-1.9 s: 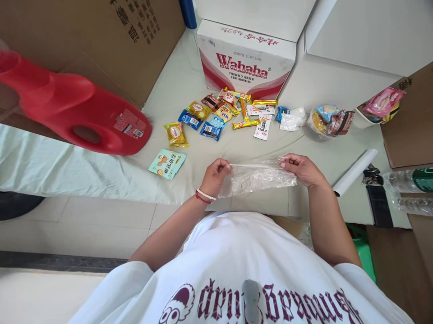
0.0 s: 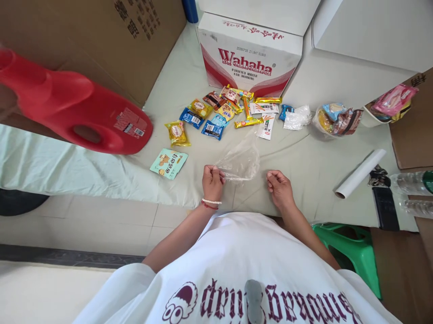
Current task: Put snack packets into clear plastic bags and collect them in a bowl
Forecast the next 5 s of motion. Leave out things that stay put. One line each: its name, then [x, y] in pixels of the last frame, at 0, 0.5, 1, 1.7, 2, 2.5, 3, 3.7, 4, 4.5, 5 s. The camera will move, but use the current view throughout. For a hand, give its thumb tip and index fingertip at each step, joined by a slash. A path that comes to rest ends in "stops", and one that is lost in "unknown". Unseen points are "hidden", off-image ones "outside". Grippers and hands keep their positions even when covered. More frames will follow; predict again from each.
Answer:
clear plastic wrap sheet: [240, 162] [242, 166] [248, 181] [256, 184] [264, 186] [251, 181] [239, 177] [241, 172] [244, 167] [242, 164] [245, 159]
right hand: [268, 173]/[268, 175] [256, 169]/[258, 171] [269, 169]/[270, 174] [280, 178]/[277, 177] [277, 173]/[264, 150] [280, 156]/[282, 157] [260, 173]/[260, 169] [274, 146]/[273, 148] [266, 165]/[269, 162] [270, 158]/[274, 161] [269, 160]/[274, 160]

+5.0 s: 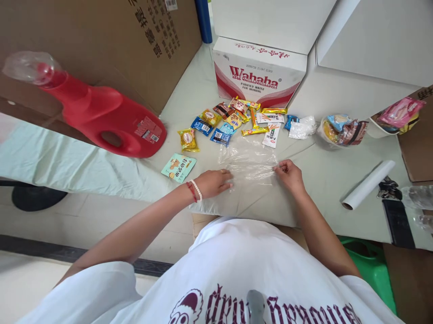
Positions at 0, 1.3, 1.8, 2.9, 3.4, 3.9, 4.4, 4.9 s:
clear plastic wrap sheet: [250, 165] [241, 184] [248, 182] [247, 185] [243, 178] [242, 160] [237, 160] [237, 155]
dark blue snack packets: [221, 137] [197, 122] [240, 140] [251, 168] stops
left hand: [235, 183]/[234, 181] [236, 181]/[237, 165] [236, 181]/[234, 162] [215, 183]/[226, 172] [226, 179]/[227, 174] [219, 165]/[219, 172] [209, 165]/[205, 160] [245, 171]/[255, 163]
right hand: [274, 166]/[279, 166] [198, 129]/[202, 120] [232, 149]/[232, 133] [269, 196]/[263, 197] [263, 161]/[264, 162] [267, 151]/[268, 156] [249, 159]/[247, 156] [252, 148]/[250, 145]

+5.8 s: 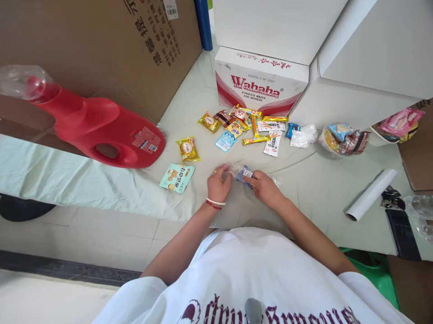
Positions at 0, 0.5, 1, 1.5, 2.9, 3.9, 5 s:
clear plastic wrap sheet: [244, 175] [243, 173] [257, 177] [255, 176] [345, 141] [334, 136] [334, 136]
dark blue snack packets: [246, 176] [246, 174] [252, 172] [251, 174] [345, 141] [334, 136] [334, 136]
small crumpled piece of clear plastic: [300, 138] [300, 138] [300, 138] [300, 138] [300, 138] [300, 138] [296, 146]
left hand: [232, 174]/[233, 166] [237, 163]/[239, 168] [258, 187]/[261, 177] [253, 191]/[262, 182] [231, 193]/[235, 188] [229, 193]/[235, 192] [228, 194]/[234, 193]
right hand: [251, 183]/[242, 182] [250, 183]/[243, 183] [268, 185]/[267, 181] [266, 170]/[266, 173] [354, 142]/[357, 133] [337, 146]/[336, 141] [299, 145]/[297, 147]

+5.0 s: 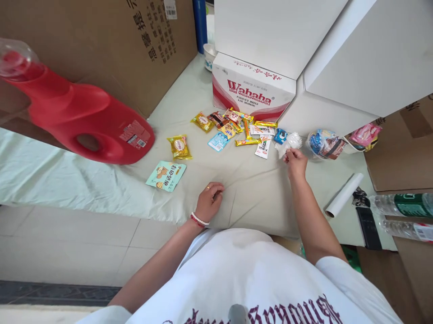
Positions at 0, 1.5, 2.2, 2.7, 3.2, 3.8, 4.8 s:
dark blue snack packets: [315, 142] [315, 142] [348, 155] [352, 140] [350, 150] stops
clear plastic bowl of snacks: [325, 146] [328, 147] [358, 158] [360, 142] [356, 151] stops
paper bowl with pink snack packets: [362, 139] [362, 139] [362, 139] [372, 127] [370, 127] [370, 127] hidden
small crumpled piece of clear plastic: [283, 149] [243, 205] [243, 205] [244, 206] [246, 206] [250, 194] [256, 199]
left hand: [220, 193]/[225, 192] [239, 201]/[236, 204] [240, 201]/[236, 206] [241, 204]/[238, 208] [243, 204]/[240, 209] [248, 192]/[244, 197] [257, 198]/[249, 203]
right hand: [287, 148]/[285, 150] [309, 159]/[319, 149] [343, 167]/[348, 162] [349, 152]/[352, 148] [345, 162]/[349, 161] [256, 201]/[254, 196] [255, 209]/[257, 206]

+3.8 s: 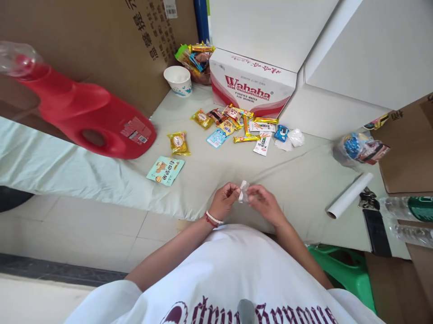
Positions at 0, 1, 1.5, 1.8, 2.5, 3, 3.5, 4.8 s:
left hand: [241, 188]/[238, 194] [250, 195]/[244, 200] [247, 189]/[240, 197] [241, 184]/[240, 193] [251, 195]/[245, 193] [249, 195]/[244, 195] [249, 196]/[251, 200] [249, 195]/[252, 198]
right hand: [249, 198]/[248, 193] [248, 206]/[251, 203] [248, 207]/[250, 199] [256, 195]/[256, 195] [255, 202]/[253, 196] [253, 197]/[250, 197] [251, 194]/[249, 194] [253, 196]/[254, 193]

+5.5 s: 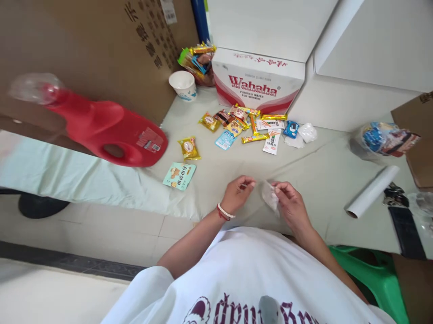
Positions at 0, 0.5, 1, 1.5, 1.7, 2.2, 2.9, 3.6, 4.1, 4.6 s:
small crumpled piece of clear plastic: [270, 195] [298, 215] [303, 199] hidden hidden hidden hidden outside [326, 210] hidden
white paper cup with blue print: [183, 86] [181, 81] [223, 118] [256, 167] [254, 170] [255, 165] [276, 177] hidden hidden hidden
white tissue wad: hidden hidden hidden hidden [252, 170] [276, 171] [296, 127] stops
left hand: [255, 183]/[254, 183] [193, 98]/[187, 86] [217, 136]/[222, 135] [249, 192]/[260, 190] [244, 189]/[255, 187] [247, 188]/[255, 182] [259, 195]/[268, 196] [234, 194]/[235, 188] [197, 104]/[198, 102] [207, 82]/[203, 85]
right hand: [276, 188]/[276, 190] [301, 205]/[302, 207] [301, 183]/[302, 179] [253, 180]/[249, 169] [251, 177]/[248, 171] [279, 175]/[275, 160] [280, 203]/[274, 188] outside [331, 196]/[330, 193] unknown

